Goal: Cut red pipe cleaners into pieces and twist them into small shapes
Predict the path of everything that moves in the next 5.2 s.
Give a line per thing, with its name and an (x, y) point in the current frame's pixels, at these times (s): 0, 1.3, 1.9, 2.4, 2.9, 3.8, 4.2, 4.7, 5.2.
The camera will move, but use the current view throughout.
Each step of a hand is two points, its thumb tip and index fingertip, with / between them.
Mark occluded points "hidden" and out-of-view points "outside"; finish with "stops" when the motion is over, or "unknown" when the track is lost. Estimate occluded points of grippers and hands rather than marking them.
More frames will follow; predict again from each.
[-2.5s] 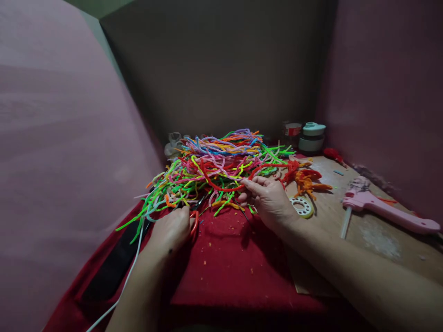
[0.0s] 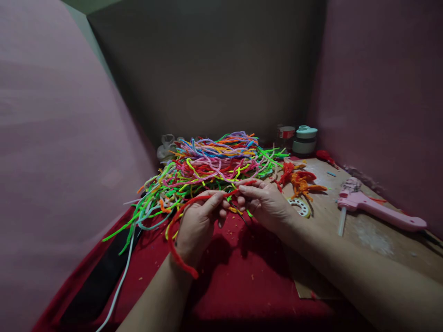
scissors with red and yellow handles: (176, 224) (176, 224) (176, 224) (176, 224) (189, 230) (206, 238) (207, 234) stops
red pipe cleaner: (211, 196) (208, 192) (217, 195) (221, 205) (232, 192) (230, 199) (231, 199) (231, 203) (230, 204)
left hand: (229, 191)/(232, 194) (230, 194)/(229, 199) (225, 193)/(228, 202) (234, 199)/(236, 201) unknown
right hand: (245, 187)/(245, 184) (239, 203)/(240, 203) (234, 214)/(231, 211) (231, 219)/(227, 224) (235, 212)/(228, 216) (237, 204)/(237, 202) stops

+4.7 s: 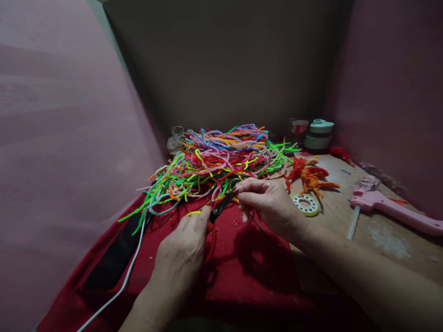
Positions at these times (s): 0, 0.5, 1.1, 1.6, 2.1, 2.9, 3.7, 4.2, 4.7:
scissors with red and yellow handles: (212, 221) (212, 220) (215, 224) (202, 221) (201, 201) (192, 195) (211, 223) (215, 225) (214, 226)
red pipe cleaner: (237, 193) (237, 194) (238, 189) (235, 192) (226, 200) (224, 211) (230, 184) (229, 186) (230, 189)
left hand: (205, 230)/(214, 207) (215, 228)/(218, 207) (209, 231)/(217, 209) (215, 226)/(213, 205) (235, 204)/(221, 186) (223, 203)/(220, 185) (209, 231)/(214, 209) (209, 232)/(215, 211) (209, 234)/(214, 214)
right hand: (244, 196)/(243, 193) (244, 196)/(243, 195) (245, 196)/(246, 195) (245, 194)/(242, 199) (243, 206)/(234, 204) (234, 212)/(234, 213) (244, 190)/(243, 191) stops

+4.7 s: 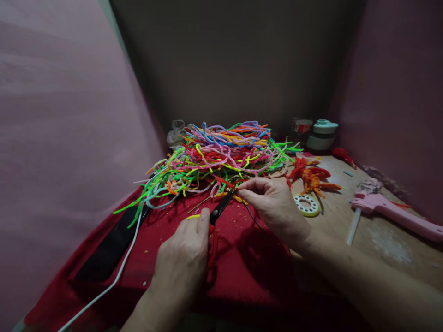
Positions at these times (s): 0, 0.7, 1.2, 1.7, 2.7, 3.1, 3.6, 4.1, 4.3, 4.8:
scissors with red and yellow handles: (213, 222) (201, 219) (190, 208) (180, 210) stops
red pipe cleaner: (230, 184) (231, 184) (245, 172) (265, 156) (224, 165) (221, 173) (222, 188) (225, 193) (225, 193) (223, 185)
left hand: (207, 230)/(212, 209) (205, 228)/(209, 208) (195, 206)/(191, 206) (252, 170)/(264, 182) (246, 161)/(249, 162) (228, 153)/(231, 158) (225, 153)/(226, 161) (220, 151)/(223, 163) (220, 151)/(224, 161) (212, 149)/(221, 157)
right hand: (245, 189)/(242, 190) (245, 188)/(243, 189) (251, 178)/(250, 180) (275, 157)/(270, 162) (250, 178)/(247, 180) (242, 182)/(238, 187) (238, 198)/(247, 209) (234, 204)/(243, 214) (239, 196)/(236, 204) (239, 195)/(244, 202)

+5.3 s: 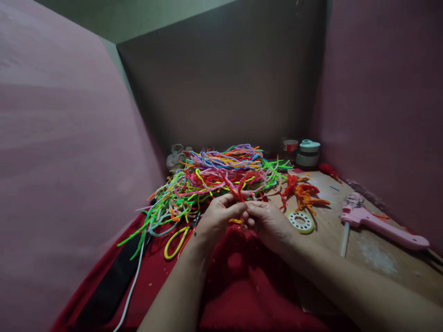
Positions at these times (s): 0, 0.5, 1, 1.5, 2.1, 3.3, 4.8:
red pipe cleaner: (237, 194) (231, 190) (231, 190) (232, 186) (233, 189) (235, 194) (248, 186)
left hand: (253, 201)/(257, 194) (245, 193)/(251, 197) (245, 194)/(249, 194) (244, 193)/(247, 192) (252, 201)/(250, 202) (248, 197)/(243, 203) (260, 207)/(256, 215)
right hand: (247, 203)/(248, 212) (249, 203)/(245, 199) (244, 204)/(246, 207) (244, 206)/(245, 211) (246, 202)/(250, 210) (244, 208)/(246, 214) (253, 196)/(255, 197)

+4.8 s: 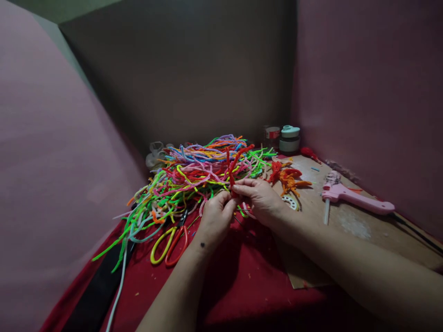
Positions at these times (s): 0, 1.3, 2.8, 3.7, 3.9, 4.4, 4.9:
red pipe cleaner: (232, 177) (229, 181) (220, 204) (229, 190) (226, 188) (223, 192) (223, 200)
left hand: (246, 197)/(243, 206) (234, 192)/(236, 187) (227, 200)/(229, 201) (233, 197)/(231, 204) (230, 192)/(227, 201) (225, 191)/(224, 196) (228, 196)/(226, 204)
right hand: (237, 186)/(239, 188) (236, 197)/(237, 200) (230, 203)/(231, 206) (236, 198)/(234, 204) (233, 195)/(232, 202) (230, 196)/(228, 203) (230, 198)/(232, 205)

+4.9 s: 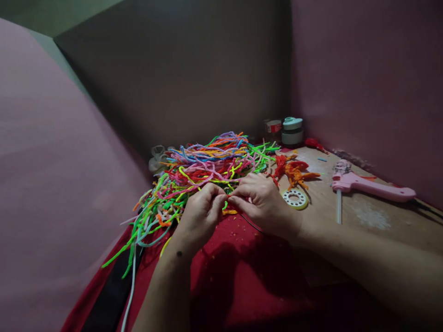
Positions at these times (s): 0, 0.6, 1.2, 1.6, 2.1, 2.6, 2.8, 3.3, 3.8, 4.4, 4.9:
red pipe cleaner: (228, 197) (230, 203) (227, 198) (227, 198) (228, 200) (230, 201) (230, 199) (234, 204) (231, 201) (237, 193) (243, 186)
left hand: (232, 194)/(231, 202) (231, 190)/(229, 200) (229, 192)/(229, 198) (231, 191)/(227, 198) (229, 190)/(228, 195) (234, 190)/(237, 195) (236, 191)/(237, 197) (234, 188)/(235, 192) (232, 191)/(233, 196) (232, 189)/(230, 183) (243, 191)/(242, 191)
right hand: (235, 195)/(238, 203) (233, 195)/(241, 211) (235, 198)/(238, 211) (234, 200)/(234, 209) (232, 206)/(235, 212) (233, 204)/(240, 213) (232, 204)/(239, 214) (233, 200)/(234, 208) (233, 205)/(239, 214) (239, 188)/(242, 190) (244, 180)/(247, 179)

